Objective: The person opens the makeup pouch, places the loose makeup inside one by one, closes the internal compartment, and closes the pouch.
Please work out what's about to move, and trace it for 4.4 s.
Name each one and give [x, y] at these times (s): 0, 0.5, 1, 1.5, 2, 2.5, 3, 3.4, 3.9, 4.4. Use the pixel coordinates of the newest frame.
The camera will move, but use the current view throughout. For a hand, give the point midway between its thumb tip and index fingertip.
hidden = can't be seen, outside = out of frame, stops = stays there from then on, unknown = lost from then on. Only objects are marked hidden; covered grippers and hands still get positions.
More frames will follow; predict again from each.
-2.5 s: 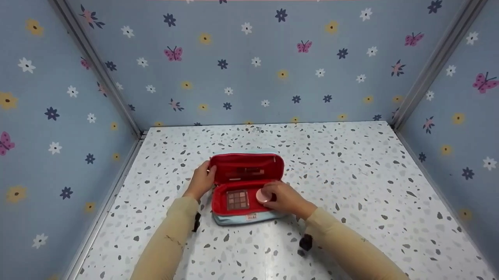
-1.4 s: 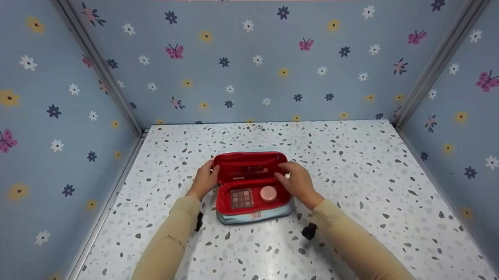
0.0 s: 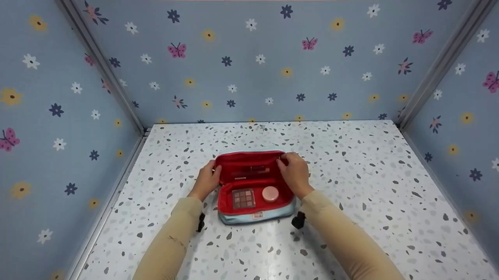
right hand: [274, 155] [275, 155] [273, 159] [262, 160] [258, 161] [249, 162] [240, 162] [235, 163] [226, 164] [220, 167]

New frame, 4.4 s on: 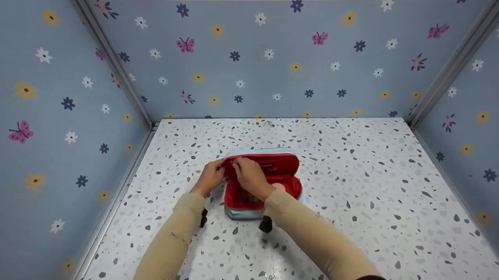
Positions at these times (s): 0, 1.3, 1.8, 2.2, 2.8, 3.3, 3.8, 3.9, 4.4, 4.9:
left hand: [224, 160] [227, 161] [224, 159] [225, 165] [228, 179] [232, 186] [240, 183] [243, 182] [255, 187] [256, 191]
right hand: [228, 162] [276, 161] [290, 157] [286, 156] [285, 173] [286, 183] [289, 181] [290, 178] [291, 168] [287, 167]

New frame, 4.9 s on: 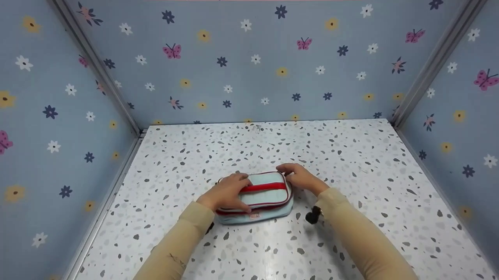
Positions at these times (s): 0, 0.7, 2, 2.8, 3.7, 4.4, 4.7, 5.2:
left hand: [247, 195] [247, 195] [252, 190] [265, 189] [267, 181] [271, 179] stops
right hand: [276, 170] [277, 172] [285, 177] [285, 177] [281, 169] [288, 172] [291, 176] [288, 187]

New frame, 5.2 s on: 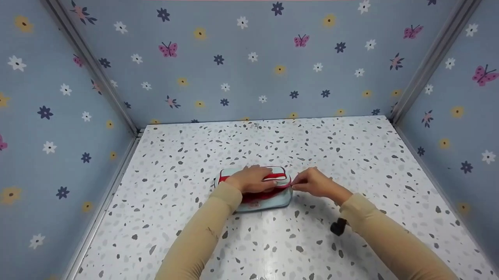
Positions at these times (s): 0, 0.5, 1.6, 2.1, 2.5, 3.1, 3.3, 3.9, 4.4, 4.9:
light blue makeup pouch with red trim: [253, 188] [253, 188] [253, 188] [253, 188] [254, 188] [254, 188] [255, 188] [255, 187] [258, 186] [263, 184]
left hand: [269, 177] [270, 174] [261, 176] [261, 175] [260, 176] [253, 179] [254, 179] [253, 178] [258, 175] [265, 176]
right hand: [286, 185] [279, 193] [272, 199] [262, 199] [271, 184] [267, 179] [267, 179] [267, 179] [272, 177] [280, 174]

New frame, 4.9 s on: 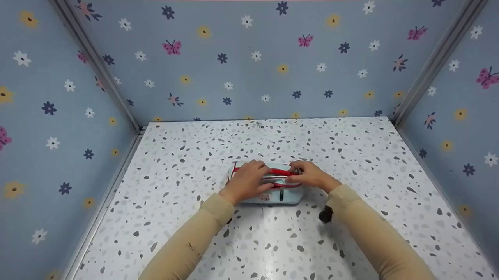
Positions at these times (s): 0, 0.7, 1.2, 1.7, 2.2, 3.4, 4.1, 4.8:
left hand: [267, 175] [277, 193] [276, 193] [272, 191] [269, 191] [259, 196] [246, 197] [232, 195]

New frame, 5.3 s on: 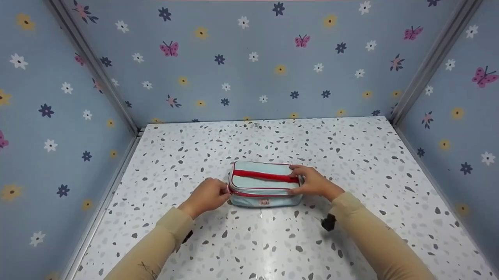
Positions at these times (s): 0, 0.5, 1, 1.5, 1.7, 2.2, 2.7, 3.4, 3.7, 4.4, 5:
left hand: [223, 193] [216, 188] [216, 182] [218, 178] [218, 176] [219, 172] [221, 168] [222, 168] [224, 171] [226, 177] [223, 174]
right hand: [283, 182] [282, 183] [282, 183] [283, 184] [283, 184] [283, 184] [283, 184] [282, 183] [274, 181] [251, 183] [254, 187]

